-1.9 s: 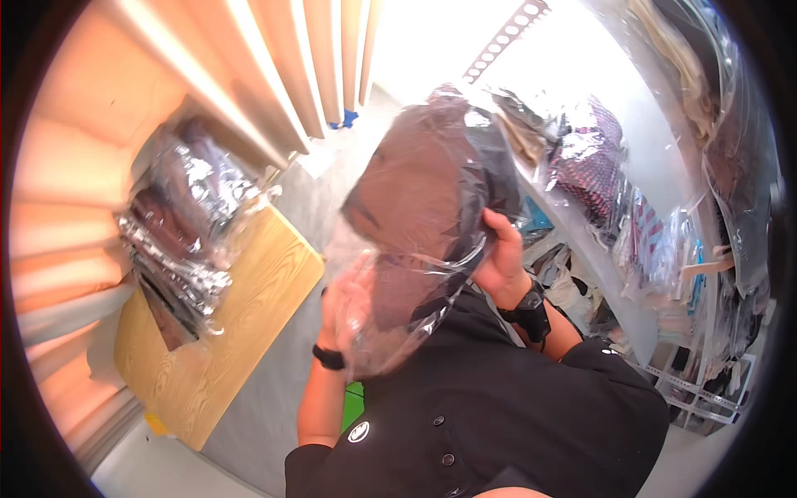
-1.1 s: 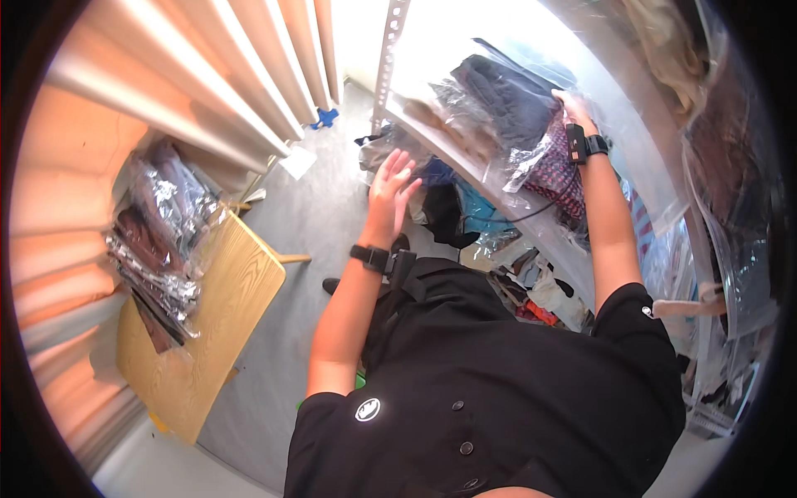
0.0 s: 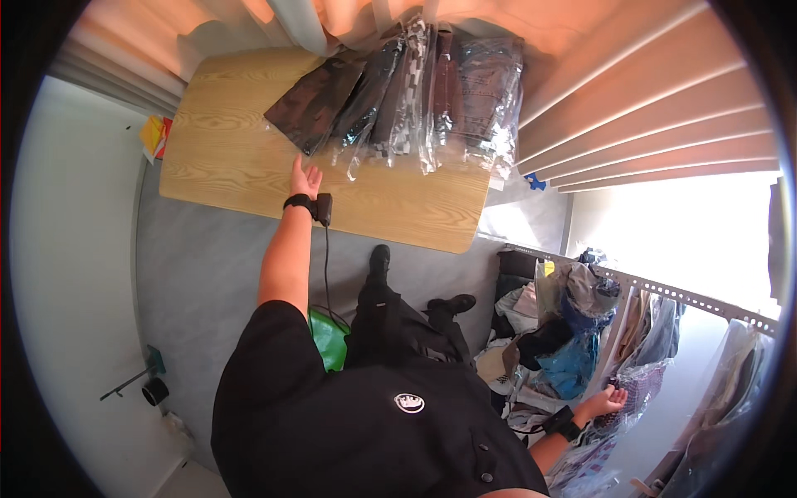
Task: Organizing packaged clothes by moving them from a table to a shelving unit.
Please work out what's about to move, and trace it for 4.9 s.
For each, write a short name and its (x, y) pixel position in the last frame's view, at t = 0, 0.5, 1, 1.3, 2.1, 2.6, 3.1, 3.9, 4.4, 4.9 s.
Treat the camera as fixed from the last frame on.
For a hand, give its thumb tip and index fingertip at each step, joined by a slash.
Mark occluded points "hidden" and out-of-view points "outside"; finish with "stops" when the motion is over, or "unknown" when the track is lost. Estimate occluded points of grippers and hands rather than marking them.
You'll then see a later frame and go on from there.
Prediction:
black garment in clear bag: (311, 105) (321, 99) (462, 277) (560, 414) (609, 420) (600, 437) stops
flat black garment in clear bag: (387, 106) (387, 106) (387, 106) (387, 106) (387, 106) (387, 106) (387, 106) (387, 106) (387, 106) (357, 188)
folded black garment in clear bag: (361, 97) (361, 97) (361, 97) (361, 97) (361, 97) (361, 97) (361, 97) (349, 89) (326, 88) (323, 158)
left hand: (298, 153)/(304, 165) (305, 120)/(309, 125) (444, 350)/(464, 340) (493, 438)/(511, 414) (598, 444)/(602, 431) (591, 438)/(601, 416) (480, 290)/(483, 285) (343, 116)/(348, 122) (309, 120)/(325, 120) (303, 176)/(314, 183)
right hand: (617, 385)/(627, 390) (544, 356)/(554, 347) (531, 343)/(504, 319) (567, 419)/(565, 409) (600, 435)/(604, 434) (609, 434)/(623, 434) (601, 425)/(607, 426) (548, 413)/(565, 412) (527, 397)/(542, 392) (508, 359)/(513, 350)

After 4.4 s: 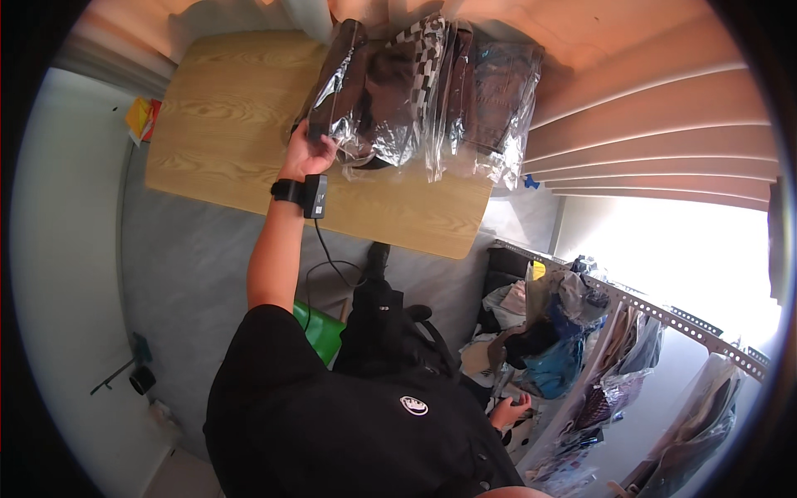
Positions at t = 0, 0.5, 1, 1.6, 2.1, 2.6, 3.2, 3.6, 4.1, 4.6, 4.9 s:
flat black garment in clear bag: (389, 100) (360, 196) (365, 190) (346, 147) (400, 239) (522, 405) (597, 425) (595, 412) (594, 421) (590, 432) (590, 432)
folded black garment in clear bag: (334, 85) (326, 160) (327, 174) (327, 191) (357, 283) (433, 388) (463, 402) (459, 393) (481, 406) (542, 422) (597, 408)
left hand: (311, 117)/(328, 117) (303, 177)/(313, 183) (267, 199)/(292, 205) (307, 183)/(312, 188) (324, 279)/(335, 272) (416, 374)/(433, 365) (446, 400)/(464, 393) (440, 396)/(457, 388) (464, 420)/(481, 407) (524, 432)/(530, 417) (540, 399)/(545, 375)
right hand: (514, 399)/(529, 394) (498, 362)/(503, 352) (422, 257)/(430, 241) (355, 200)/(372, 184) (433, 283)/(418, 271) (511, 424)/(511, 410) (593, 447)/(592, 444) (588, 431)/(602, 433) (607, 403)/(617, 404) (542, 441)/(557, 422) (605, 422)/(610, 411)

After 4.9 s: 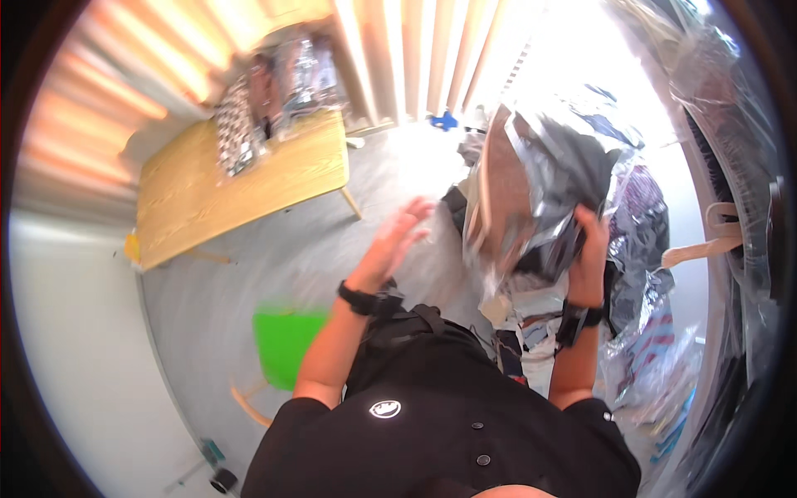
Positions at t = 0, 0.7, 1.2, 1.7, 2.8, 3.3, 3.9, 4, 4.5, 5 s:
folded black garment in clear bag: (542, 193) (584, 116) stops
checkered garment in clear bag: (235, 124) (235, 124) (230, 117) (203, 121) (565, 241) (641, 279) (641, 275) (645, 274) (640, 225) (636, 219)
left hand: (410, 216)/(421, 198) (237, 183)/(253, 188) (237, 150)/(244, 149) (194, 143)/(200, 135) (500, 278)/(516, 259) (561, 297)/(565, 290) (601, 268)/(598, 258) (601, 262)/(596, 257) (597, 211)/(588, 198) (602, 215)/(594, 212)
right hand: (585, 208)/(584, 194) (638, 151)/(638, 168) (639, 182)/(656, 189) (435, 148)/(436, 138) (618, 297)/(609, 283) (665, 306)/(658, 302) (684, 301)/(687, 302) (692, 302)/(693, 301) (688, 257)/(685, 251) (680, 236)/(680, 235)

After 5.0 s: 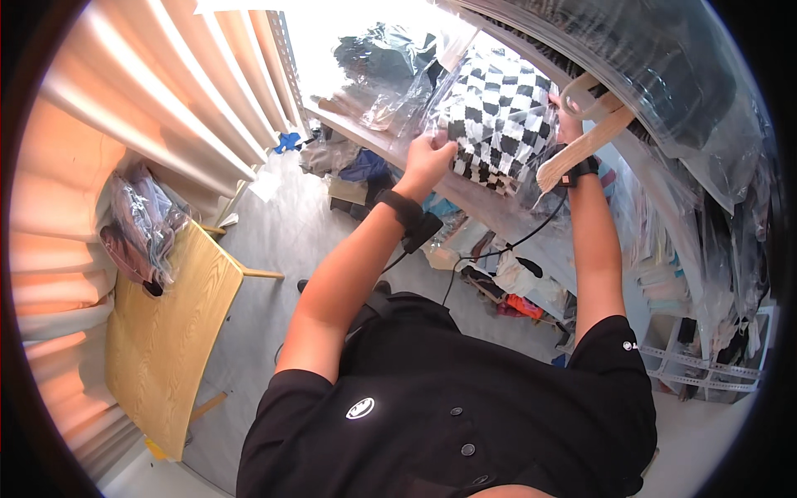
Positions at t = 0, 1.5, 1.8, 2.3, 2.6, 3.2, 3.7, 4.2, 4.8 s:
checkered garment in clear bag: (496, 115) (460, 111) stops
dark brown garment in clear bag: (128, 256) (128, 256) (128, 256) (123, 264) (133, 310) (284, 242) (578, 163) (554, 165) (508, 177)
left hand: (458, 139)/(450, 139) (260, 237)/(254, 235) (153, 278)/(142, 297) (133, 293)/(131, 294) (133, 321)/(131, 320) (318, 284)/(304, 266) (453, 292)/(455, 266) (400, 269)/(399, 251) (189, 246)/(175, 238)
right hand: (553, 93)/(552, 90) (550, 175)/(558, 165) (465, 245)/(472, 230) (354, 272)/(351, 254) (309, 280)/(308, 266) (332, 302)/(334, 255) (571, 204)/(566, 193) (548, 177)/(538, 176) (420, 286)/(425, 270)

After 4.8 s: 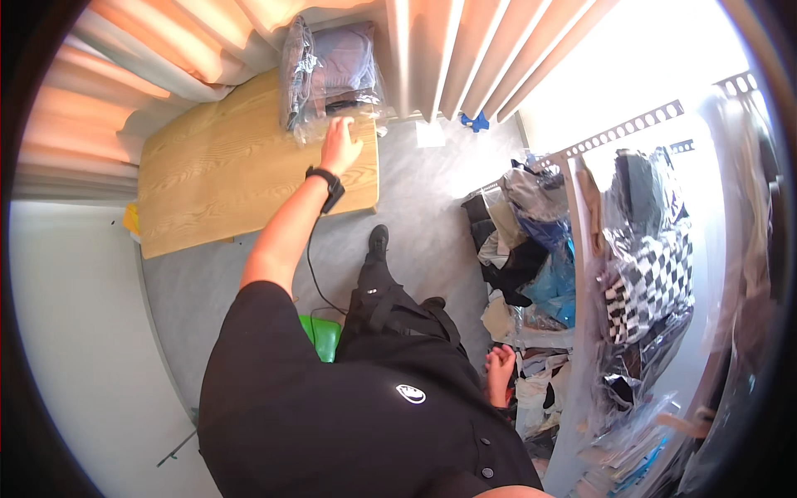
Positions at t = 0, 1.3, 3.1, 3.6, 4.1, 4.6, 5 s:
blue jeans in clear bag: (345, 65) (496, 252) (664, 274) stops
light blue jeans in clear bag: (296, 77) (296, 77) (296, 77) (305, 80) (287, 96) (281, 200) (537, 387)
left hand: (362, 140)/(357, 119) (457, 273)/(467, 255) (324, 160)/(312, 149) (297, 106)/(313, 115) (275, 119)/(285, 122) (263, 219)/(268, 210) (451, 406)/(469, 375)
right hand: (497, 351)/(508, 343) (538, 340)/(513, 310) (660, 348)/(671, 338) (562, 405)/(570, 412) (529, 391)/(538, 392) (479, 322)/(482, 306) (565, 391)/(539, 364)

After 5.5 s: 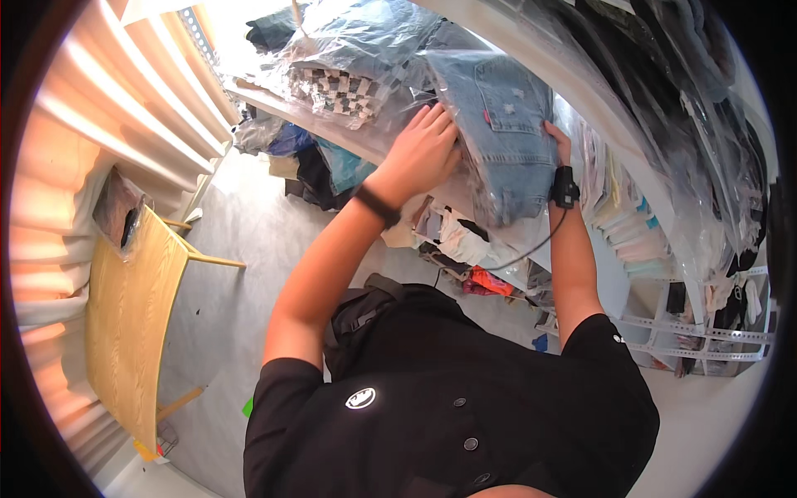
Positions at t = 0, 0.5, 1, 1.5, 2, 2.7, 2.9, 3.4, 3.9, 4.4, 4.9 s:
light blue jeans in clear bag: (501, 134) (555, 151) (542, 143) (542, 136) (577, 160) stops
brown-black garment in clear bag: (118, 212) (118, 212) (118, 212) (118, 212) (118, 212) (111, 212) (112, 211) (117, 216) (167, 236) (280, 249) (327, 283)
dark gray garment in clear bag: hidden hidden hidden hidden hidden hidden hidden hidden hidden (310, 146) (441, 119)
left hand: (458, 151)/(462, 126) (441, 147)/(452, 122) (438, 150)/(451, 123) (438, 152)/(451, 125) (209, 191)/(211, 180) (118, 221)/(128, 215) (120, 217)/(126, 215) (125, 229)/(128, 225) (171, 279)/(179, 268) (254, 338)/(254, 291) (277, 334)/(283, 290)
right hand: (551, 122)/(535, 116) (587, 144)/(578, 143) (552, 147)/(555, 152) (532, 159)/(546, 145) (487, 239)/(503, 227) (400, 312)/(403, 306) (400, 327)/(405, 320) (385, 316)/(390, 308) (306, 245)/(310, 236) (337, 215)/(323, 209) (534, 113)/(517, 104)

